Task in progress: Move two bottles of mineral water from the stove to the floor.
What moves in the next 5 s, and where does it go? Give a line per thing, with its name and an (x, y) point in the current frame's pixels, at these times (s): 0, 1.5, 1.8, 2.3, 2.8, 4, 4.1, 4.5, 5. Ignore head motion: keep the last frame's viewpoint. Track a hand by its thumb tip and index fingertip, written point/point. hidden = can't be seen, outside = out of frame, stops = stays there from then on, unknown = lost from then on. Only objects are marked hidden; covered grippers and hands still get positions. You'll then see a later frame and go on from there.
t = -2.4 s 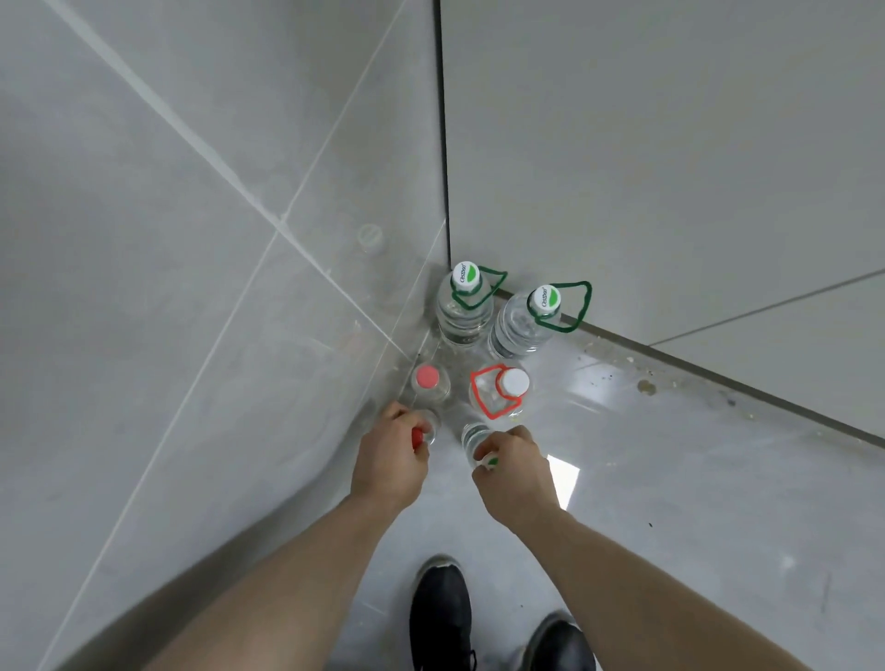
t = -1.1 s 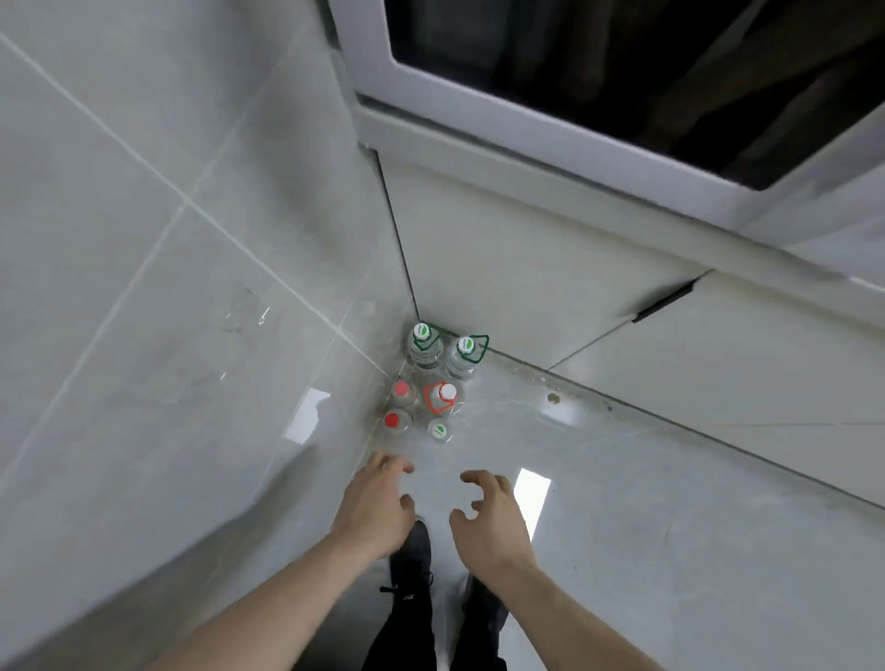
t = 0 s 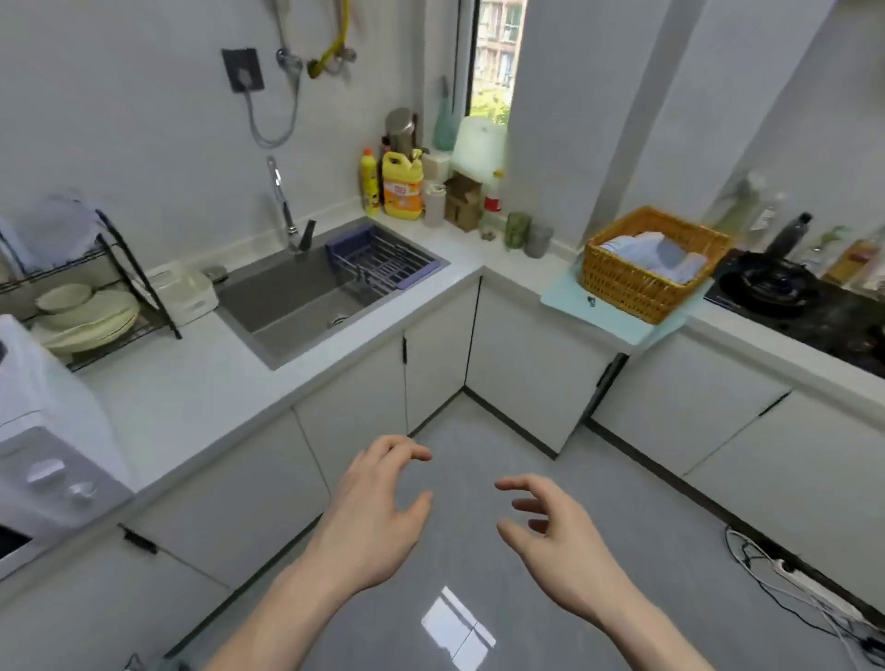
left hand: (428, 488)/(435, 456) outside outside outside outside outside outside outside outside
right hand: (504, 521)/(494, 489) outside outside outside outside outside outside outside outside

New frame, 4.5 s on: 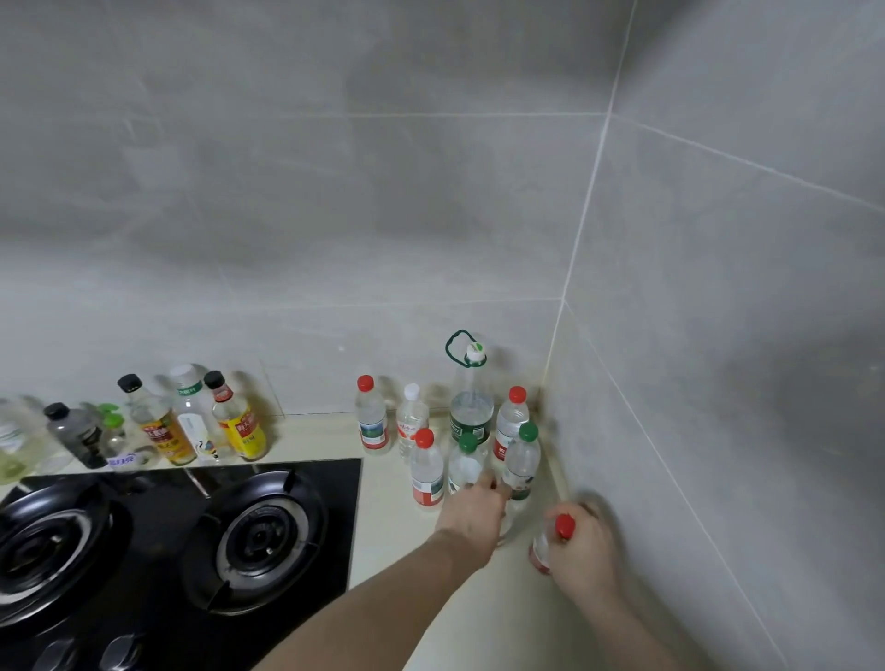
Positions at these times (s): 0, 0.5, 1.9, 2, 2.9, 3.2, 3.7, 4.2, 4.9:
red-capped water bottle with red label: (501, 517) (492, 533) (427, 626) (419, 638) outside outside hidden hidden hidden
red-capped water bottle with red label: (550, 545) (552, 542) (511, 595) (505, 603) outside outside hidden hidden hidden
left hand: (477, 528)/(497, 496) (480, 528)/(488, 506) (424, 608)/(431, 583) (408, 632)/(417, 604) outside outside unknown
right hand: (556, 533)/(547, 526) (557, 527)/(550, 513) (505, 583)/(497, 578) (498, 596)/(487, 589) outside outside unknown

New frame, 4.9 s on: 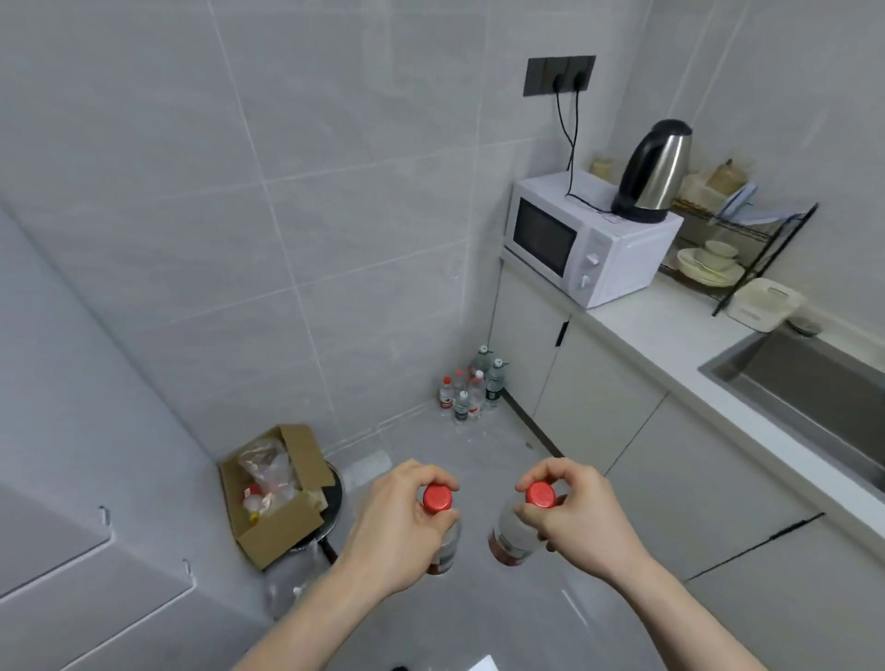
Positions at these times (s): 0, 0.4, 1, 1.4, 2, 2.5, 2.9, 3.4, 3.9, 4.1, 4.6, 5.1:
red-capped water bottle with red label: (442, 534) (392, 409) (386, 300) (387, 281) (417, 292) (434, 333) (434, 374) (439, 386) (441, 387) (441, 387) (446, 355) hidden
red-capped water bottle with red label: (520, 527) (459, 408) (433, 308) (425, 282) (451, 287) (456, 333) (450, 378) (449, 392) (450, 388) (450, 388) (456, 363) hidden
left hand: (457, 511)/(459, 494) (405, 386)/(407, 372) (391, 287)/(394, 278) (389, 275)/(394, 266) (417, 290)/(421, 288) (427, 332)/(433, 335) (428, 372)/(434, 375) (435, 384)/(441, 387) (437, 385)/(443, 387) (437, 387)/(444, 386) (431, 358)/(440, 361) (460, 302)/(472, 303)
right hand: (525, 510)/(528, 499) (462, 387)/(465, 378) (434, 299)/(434, 290) (429, 280)/(426, 269) (453, 292)/(449, 284) (458, 343)/(452, 335) (450, 388)/(444, 382) (448, 401)/(443, 395) (448, 396)/(445, 388) (446, 397)/(445, 389) (454, 378)/(456, 371) (480, 312)/(494, 311)

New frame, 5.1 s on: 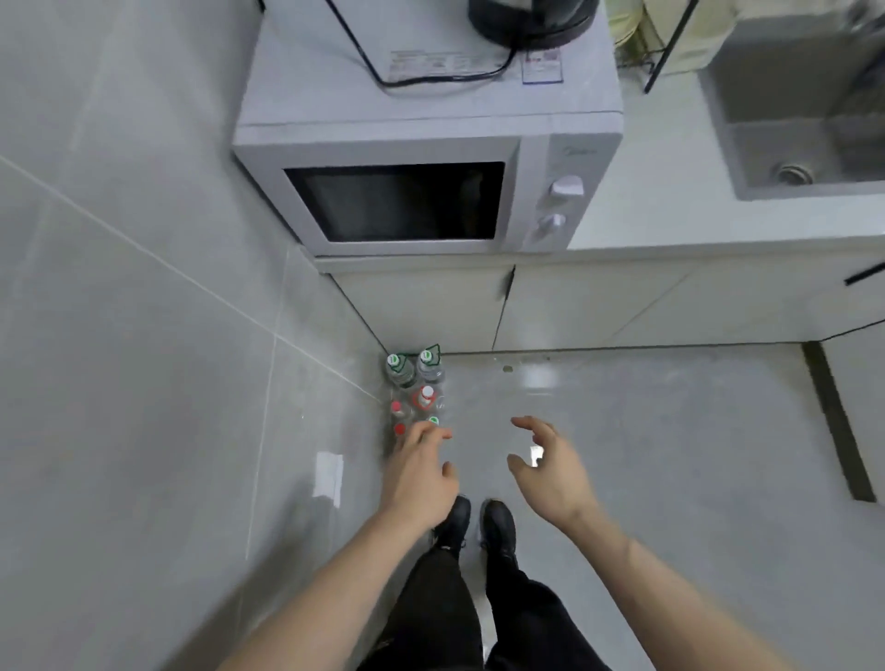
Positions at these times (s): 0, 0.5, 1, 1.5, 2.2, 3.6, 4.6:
left hand: (445, 466)/(450, 435) (638, 459)/(657, 424) outside outside unknown
right hand: (513, 457)/(511, 421) (725, 552)/(765, 488) outside outside unknown

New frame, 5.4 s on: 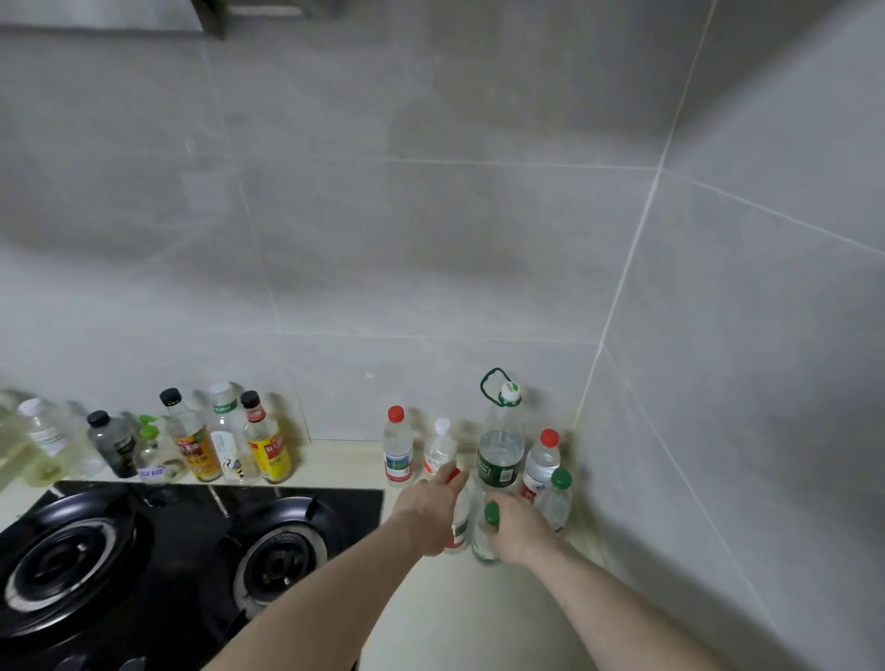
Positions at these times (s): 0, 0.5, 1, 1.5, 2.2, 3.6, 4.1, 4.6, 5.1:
red-capped water bottle with red label: (456, 512) (454, 539) (425, 614) outside outside hidden hidden hidden hidden
green-capped water bottle with green label: (487, 533) (497, 555) (481, 618) (421, 667) outside hidden hidden hidden hidden
left hand: (426, 526)/(462, 465) (447, 546)/(454, 518) (405, 608)/(418, 586) outside outside unknown
right hand: (485, 521)/(485, 499) (516, 535)/(517, 523) (490, 610)/(484, 597) outside/(400, 642) outside unknown

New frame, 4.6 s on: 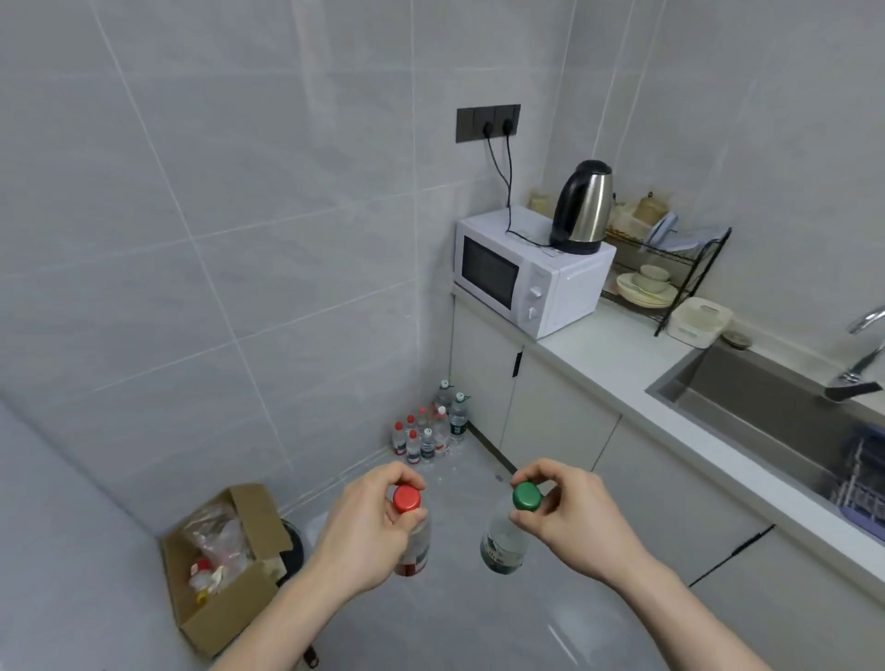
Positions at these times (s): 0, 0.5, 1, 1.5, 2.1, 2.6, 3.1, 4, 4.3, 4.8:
red-capped water bottle with red label: (411, 534) (368, 413) (355, 352) (362, 348) (380, 391) (383, 428) (388, 432) hidden hidden hidden
green-capped water bottle with green label: (509, 533) (434, 405) (405, 346) (394, 348) (402, 394) (399, 437) (399, 441) hidden hidden hidden
left hand: (425, 513)/(424, 496) (373, 399)/(375, 386) (359, 345)/(364, 339) (364, 346)/(367, 346) (375, 393)/(380, 394) (379, 430)/(382, 431) (384, 433)/(389, 434) (399, 353)/(409, 353) (440, 333)/(453, 334) (531, 381)/(553, 381)
right hand: (513, 519)/(518, 498) (434, 400)/(436, 384) (404, 349)/(408, 336) (394, 348)/(394, 346) (399, 400)/(399, 395) (396, 441)/(398, 438) (394, 442)/(399, 440) (415, 361)/(430, 359) (443, 353)/(465, 352) (513, 444)/(558, 452)

